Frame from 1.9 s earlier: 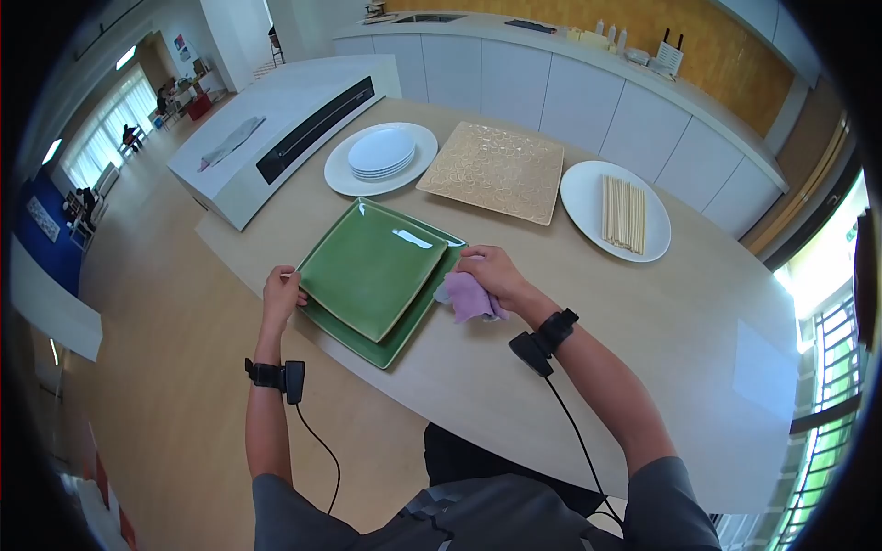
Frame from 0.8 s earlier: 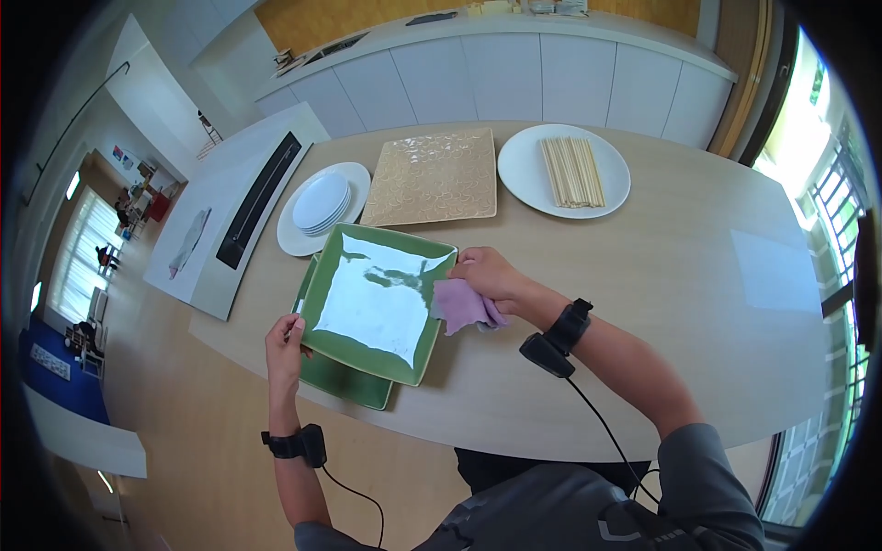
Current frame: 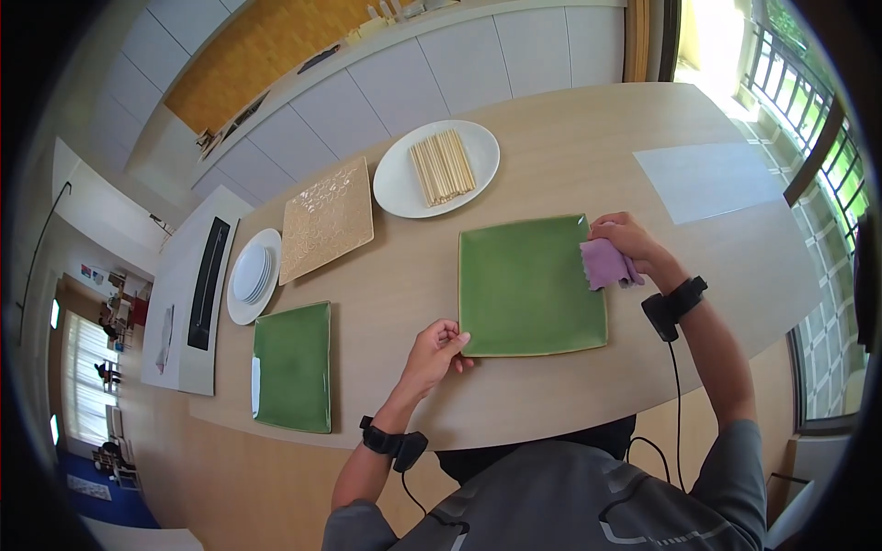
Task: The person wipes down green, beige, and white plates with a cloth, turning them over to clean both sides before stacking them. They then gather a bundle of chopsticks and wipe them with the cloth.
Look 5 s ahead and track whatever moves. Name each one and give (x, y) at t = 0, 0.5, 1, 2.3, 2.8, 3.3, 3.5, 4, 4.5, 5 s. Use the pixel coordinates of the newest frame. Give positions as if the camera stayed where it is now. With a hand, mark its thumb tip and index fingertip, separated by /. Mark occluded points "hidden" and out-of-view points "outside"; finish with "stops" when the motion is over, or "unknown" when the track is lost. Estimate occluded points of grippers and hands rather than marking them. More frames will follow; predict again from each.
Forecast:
pink and grey cloth: (608, 263) (603, 262) (617, 241) (530, 276) (530, 276) (530, 276) (530, 276) (528, 274) (496, 272) (543, 242)
left hand: (466, 334)/(466, 335) (475, 342)/(472, 344) (454, 315)/(456, 321) (464, 279)/(463, 278) stops
right hand: (592, 232)/(590, 237) (587, 232)/(583, 235) (611, 203)/(603, 208) (643, 242)/(635, 239) (639, 243)/(632, 241) (639, 244)/(630, 242) (637, 245)/(629, 242) (563, 300)/(543, 279) (509, 316)/(489, 303) (546, 276)/(548, 270)

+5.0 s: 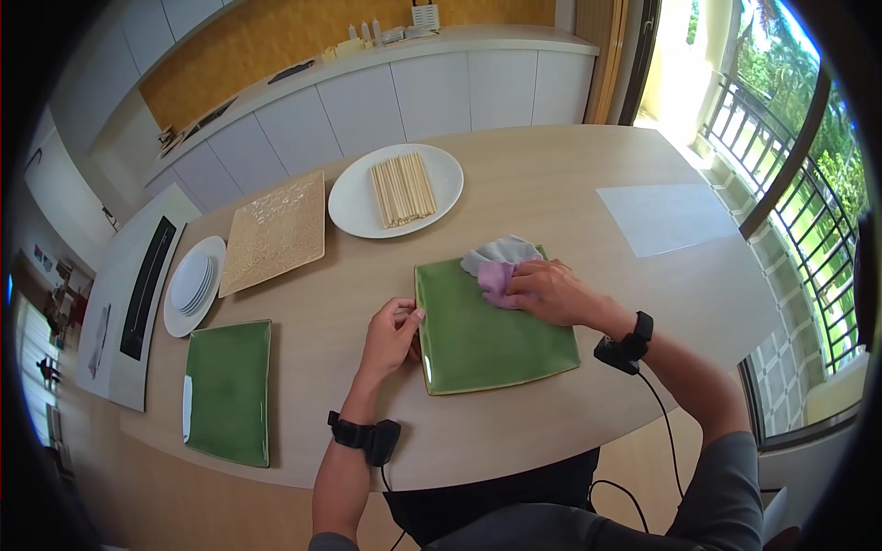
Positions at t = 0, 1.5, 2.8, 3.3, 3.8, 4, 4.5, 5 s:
pink and grey cloth: (504, 271) (525, 289) (519, 304) (452, 322) (514, 275) (529, 301) (467, 314) (454, 261)
right hand: (512, 303)/(512, 298) (548, 313)/(526, 294) (548, 329)/(521, 314) (481, 351)/(453, 331) (529, 309)/(512, 286) (548, 335)/(528, 314) (494, 351)/(468, 325) (471, 287)/(450, 261)

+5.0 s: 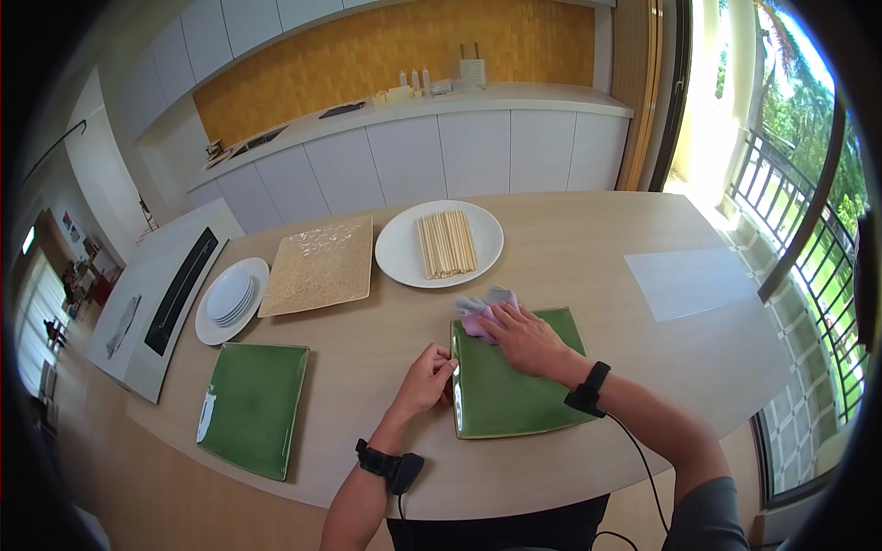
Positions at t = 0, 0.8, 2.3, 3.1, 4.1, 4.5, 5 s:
pink and grey cloth: (488, 315) (577, 362) (539, 355) (523, 335) (482, 354) (495, 333) (539, 356)
right hand: (502, 340)/(486, 315) (584, 394)/(579, 368) (550, 384)/(542, 369) (531, 362)/(522, 343) (498, 380)/(484, 364) (504, 358)/(493, 338) (548, 379)/(539, 364)

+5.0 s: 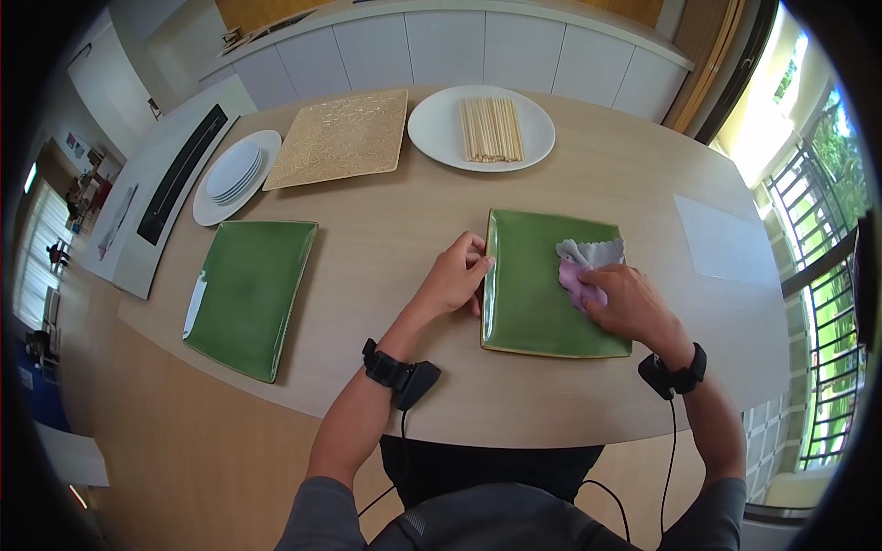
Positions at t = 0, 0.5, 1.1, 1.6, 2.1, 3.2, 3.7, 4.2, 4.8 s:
pink and grey cloth: (587, 271) (534, 294) (526, 234) (589, 249) (579, 289) (583, 245) (582, 286) (529, 270) (544, 235)
right hand: (594, 301)/(585, 281) (553, 330)/(534, 312) (533, 265)/(520, 238) (597, 281)/(587, 250) (599, 327)/(579, 309) (583, 274)/(578, 245) (589, 322)/(580, 294) (540, 308)/(525, 279) (550, 268)/(538, 237)

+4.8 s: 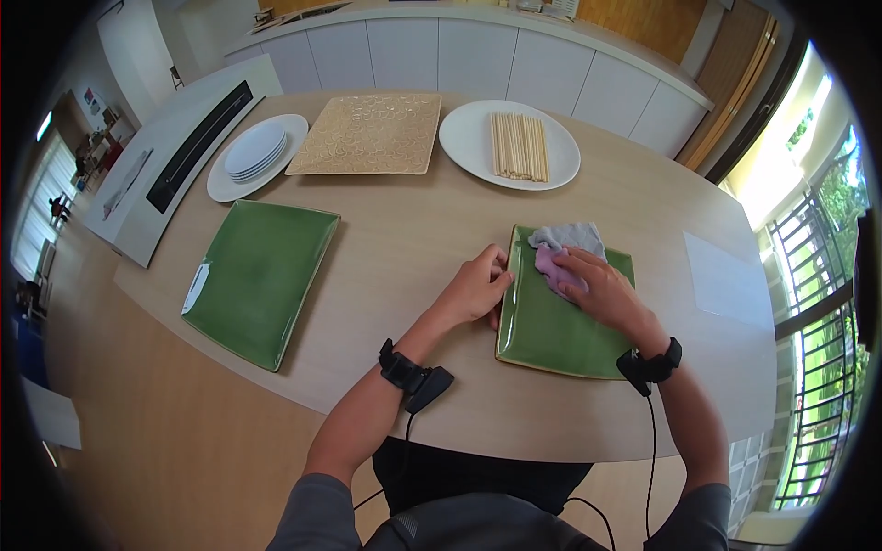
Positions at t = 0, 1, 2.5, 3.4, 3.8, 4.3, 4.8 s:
pink and grey cloth: (565, 256) (565, 303) (545, 284) (596, 296) (562, 303) (553, 259) (597, 281)
right hand: (567, 288)/(559, 258) (579, 327)/(565, 315) (552, 309)/(538, 293) (609, 318)/(593, 304) (586, 330)/(561, 314) (570, 285)/(548, 264) (611, 307)/(594, 286)

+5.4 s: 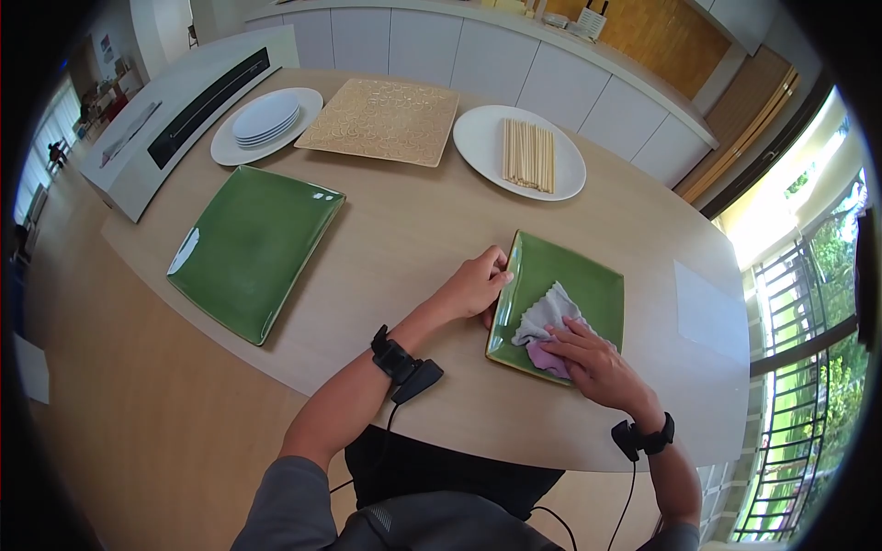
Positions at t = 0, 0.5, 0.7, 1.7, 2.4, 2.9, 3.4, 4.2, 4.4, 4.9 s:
pink and grey cloth: (550, 329) (534, 268) (543, 253) (538, 344) (564, 278) (566, 331) (554, 295) (533, 327) (526, 305) (587, 282)
right hand: (577, 362)/(549, 344) (544, 303)/(525, 273) (550, 285)/(537, 256) (562, 377)/(541, 361) (570, 300)/(563, 278) (582, 357)/(567, 339) (565, 319)/(555, 293) (549, 360)/(532, 338) (530, 338)/(517, 308) (588, 303)/(584, 279)

